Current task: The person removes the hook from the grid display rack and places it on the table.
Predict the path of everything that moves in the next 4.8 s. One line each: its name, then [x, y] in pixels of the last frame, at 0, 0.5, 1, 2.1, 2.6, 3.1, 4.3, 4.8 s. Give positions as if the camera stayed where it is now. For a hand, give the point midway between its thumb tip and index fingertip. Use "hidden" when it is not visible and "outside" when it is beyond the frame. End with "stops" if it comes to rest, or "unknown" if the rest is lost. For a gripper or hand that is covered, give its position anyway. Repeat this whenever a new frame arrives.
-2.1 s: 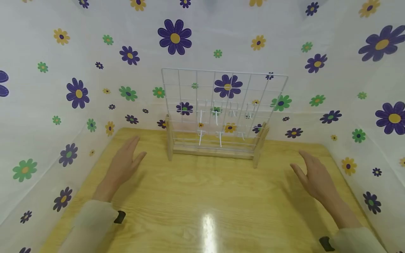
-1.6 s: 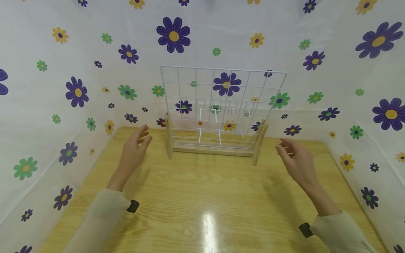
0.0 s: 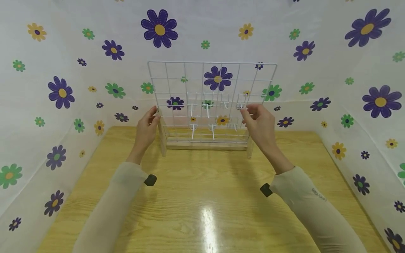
white wire hook: [240, 105] [240, 104] [241, 105] [239, 104] [239, 105] [244, 102] [251, 141] [250, 157]
right hand: [243, 109] [241, 110] [240, 111] [241, 109] [242, 106] [246, 107] [255, 148] [254, 160]

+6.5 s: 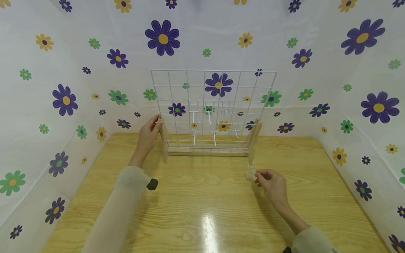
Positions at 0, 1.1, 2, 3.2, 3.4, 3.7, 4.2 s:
right hand: [255, 173] [256, 177] [253, 181] [251, 185] stops

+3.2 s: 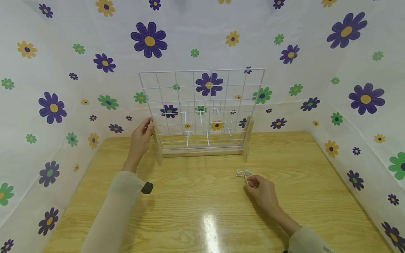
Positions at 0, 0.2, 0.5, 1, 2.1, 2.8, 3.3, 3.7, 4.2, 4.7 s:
right hand: [246, 183] [246, 183] [246, 183] [246, 184] [244, 164] [238, 142] [232, 128] [227, 119] [220, 115] [218, 114]

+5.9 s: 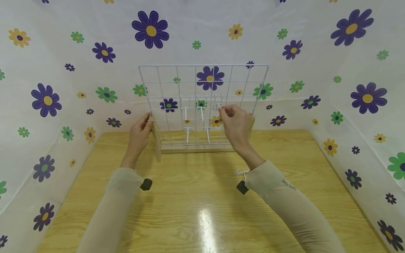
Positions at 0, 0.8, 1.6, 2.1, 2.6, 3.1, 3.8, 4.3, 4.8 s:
white wire hook: [219, 105] [220, 100] [221, 101] [229, 118] [232, 135] [231, 152] [229, 165] stops
right hand: [221, 109] [222, 103] [226, 106] [233, 123] [238, 141] [236, 156] [235, 168] stops

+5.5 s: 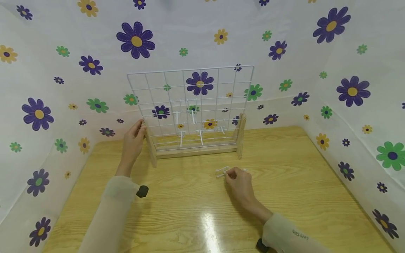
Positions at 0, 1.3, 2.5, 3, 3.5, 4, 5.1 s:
right hand: [226, 174] [223, 180] [224, 175] [222, 153] [214, 136] [202, 124] [191, 121]

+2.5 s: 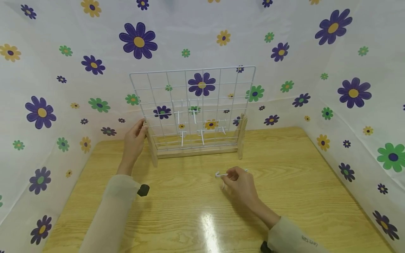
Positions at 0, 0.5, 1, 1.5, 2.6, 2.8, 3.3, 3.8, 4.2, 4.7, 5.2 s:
right hand: [225, 175] [223, 153] [215, 136] [204, 124] [193, 121] [192, 121] [192, 124] [194, 124] [200, 123] [205, 116] [207, 113]

